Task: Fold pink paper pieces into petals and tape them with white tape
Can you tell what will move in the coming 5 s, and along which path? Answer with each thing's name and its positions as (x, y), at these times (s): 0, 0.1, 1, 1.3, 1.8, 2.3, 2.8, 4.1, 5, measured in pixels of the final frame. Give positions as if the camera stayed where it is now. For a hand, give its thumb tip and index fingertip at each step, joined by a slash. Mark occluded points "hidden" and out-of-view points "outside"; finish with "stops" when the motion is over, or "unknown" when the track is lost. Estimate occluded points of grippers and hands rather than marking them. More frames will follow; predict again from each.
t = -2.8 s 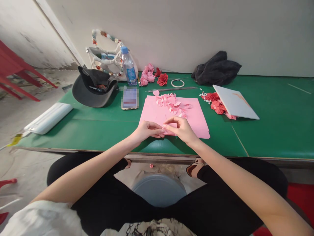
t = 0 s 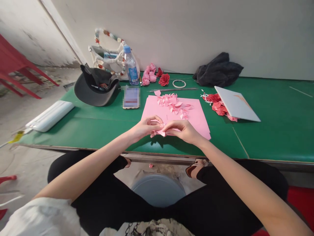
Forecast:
small pink paper piece: (162, 131) (162, 131) (163, 124) (163, 124) (165, 121) (166, 126) stops
left hand: (165, 127)/(162, 125) (165, 127)/(163, 125) (164, 126)/(164, 123) (165, 131)/(164, 123) (167, 128)/(163, 126) (168, 130)/(167, 131) (167, 129)/(168, 131) (169, 130)/(166, 134) (167, 127)/(165, 132)
right hand: (165, 134)/(163, 132) (165, 134)/(163, 132) (164, 130)/(168, 128) (164, 131)/(168, 128) (166, 125)/(170, 115) (168, 123)/(168, 120) (171, 125)/(165, 126) (166, 127)/(167, 127) (164, 126)/(170, 130)

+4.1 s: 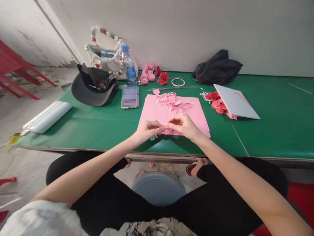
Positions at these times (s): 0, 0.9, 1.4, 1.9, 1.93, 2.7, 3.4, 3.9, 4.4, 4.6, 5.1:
small pink paper piece: (166, 127) (166, 126) (164, 124) (176, 110) (175, 110) hidden hidden hidden hidden hidden hidden
small pink paper piece: hidden hidden hidden (152, 120) (152, 120) (162, 121) (166, 127) stops
left hand: (168, 130)/(166, 134) (166, 127)/(165, 131) (165, 124)/(163, 129) (154, 125)/(155, 116) (154, 125)/(155, 116) (162, 122)/(157, 122) (166, 128)/(165, 128) (165, 123)/(168, 130) (166, 127)/(165, 130) stops
right hand: (166, 126)/(167, 126) (163, 125)/(169, 129) (162, 127)/(164, 123) (176, 110)/(177, 104) (175, 111)/(176, 105) (166, 125)/(165, 126) stops

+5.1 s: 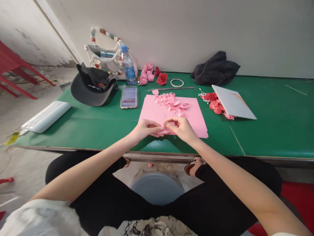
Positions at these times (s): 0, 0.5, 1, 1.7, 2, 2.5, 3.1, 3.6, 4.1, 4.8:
left hand: (165, 128)/(165, 130) (164, 126)/(162, 125) (162, 123)/(163, 124) (163, 124)/(161, 126) (164, 124)/(161, 126) (164, 126)/(162, 128) (163, 128)/(160, 129) (164, 128)/(161, 127) (163, 126)/(160, 125) (161, 130)/(160, 124)
right hand: (163, 124)/(163, 125) (165, 122)/(169, 118) (166, 126)/(164, 127) (163, 125)/(164, 126) (163, 125)/(165, 127) (160, 129)/(163, 130) (164, 135)/(161, 134) (163, 131)/(163, 133) (163, 131)/(164, 129) (163, 130)/(164, 120)

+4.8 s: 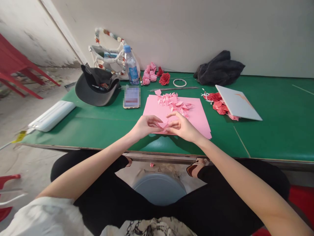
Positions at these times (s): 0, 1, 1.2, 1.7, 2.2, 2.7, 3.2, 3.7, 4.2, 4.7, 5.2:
small pink paper piece: (164, 125) (167, 128) (167, 128) (168, 129) (167, 127) (167, 126) (167, 128) (166, 124) (165, 128) (164, 128) (177, 113)
left hand: (164, 131)/(162, 124) (169, 131)/(167, 131) (169, 130)/(168, 131) (169, 130)/(169, 130) (168, 127)/(168, 128) (168, 127)/(168, 128) (168, 129)/(168, 130) (165, 126)/(166, 127) (166, 127)/(164, 128) (164, 124)/(162, 126) (158, 119)/(159, 112)
right hand: (165, 130)/(167, 120) (170, 126)/(167, 128) (170, 128)/(166, 129) (171, 127)/(166, 129) (171, 128)/(162, 126) (167, 123)/(165, 123) (165, 126)/(167, 127) (168, 123)/(166, 124) (163, 128)/(165, 129) (161, 132)/(163, 128) (177, 112)/(178, 109)

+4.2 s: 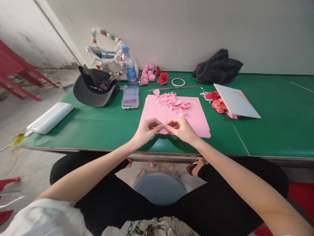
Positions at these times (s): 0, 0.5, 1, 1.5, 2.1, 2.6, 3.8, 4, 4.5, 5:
small pink paper piece: (164, 128) (163, 127) (176, 112) hidden hidden hidden hidden hidden hidden hidden
small pink paper piece: hidden hidden (160, 121) (160, 120) (163, 121) (166, 120) (167, 125) stops
left hand: (165, 126)/(163, 128) (163, 124)/(161, 126) (157, 119)/(158, 112) (158, 123)/(159, 116) (160, 120)/(158, 119) (160, 118)/(162, 120) (168, 132)/(162, 130) (168, 132)/(165, 130) (166, 127)/(165, 127) (165, 127)/(165, 127)
right hand: (162, 128)/(164, 128) (161, 132)/(163, 128) (176, 111)/(176, 108) (171, 117)/(170, 114) (169, 119)/(169, 120) (171, 116)/(174, 116) (164, 126)/(164, 123) (164, 126)/(164, 125) (167, 122)/(166, 119) (167, 122)/(166, 121)

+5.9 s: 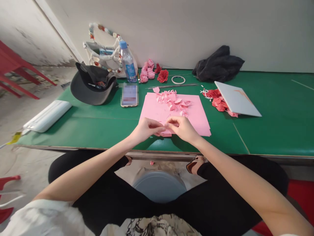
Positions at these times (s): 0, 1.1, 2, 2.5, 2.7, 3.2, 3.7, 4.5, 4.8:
small pink paper piece: (165, 128) (162, 122) (164, 124) (162, 123) (161, 125) (163, 124) (164, 122) stops
left hand: (167, 129)/(166, 130) (163, 120)/(162, 122) (165, 123)/(163, 125) (162, 120)/(160, 121) (161, 121)/(161, 121) (161, 122)/(159, 123) (161, 121)/(160, 122) (163, 126)/(160, 123) (163, 124)/(162, 125)
right hand: (163, 124)/(164, 128) (165, 127)/(162, 126) (164, 126)/(164, 126) (163, 126)/(165, 121) (166, 129)/(162, 120) (165, 128)/(163, 126) (164, 124)/(166, 124) (164, 124)/(166, 115) (164, 126)/(164, 117)

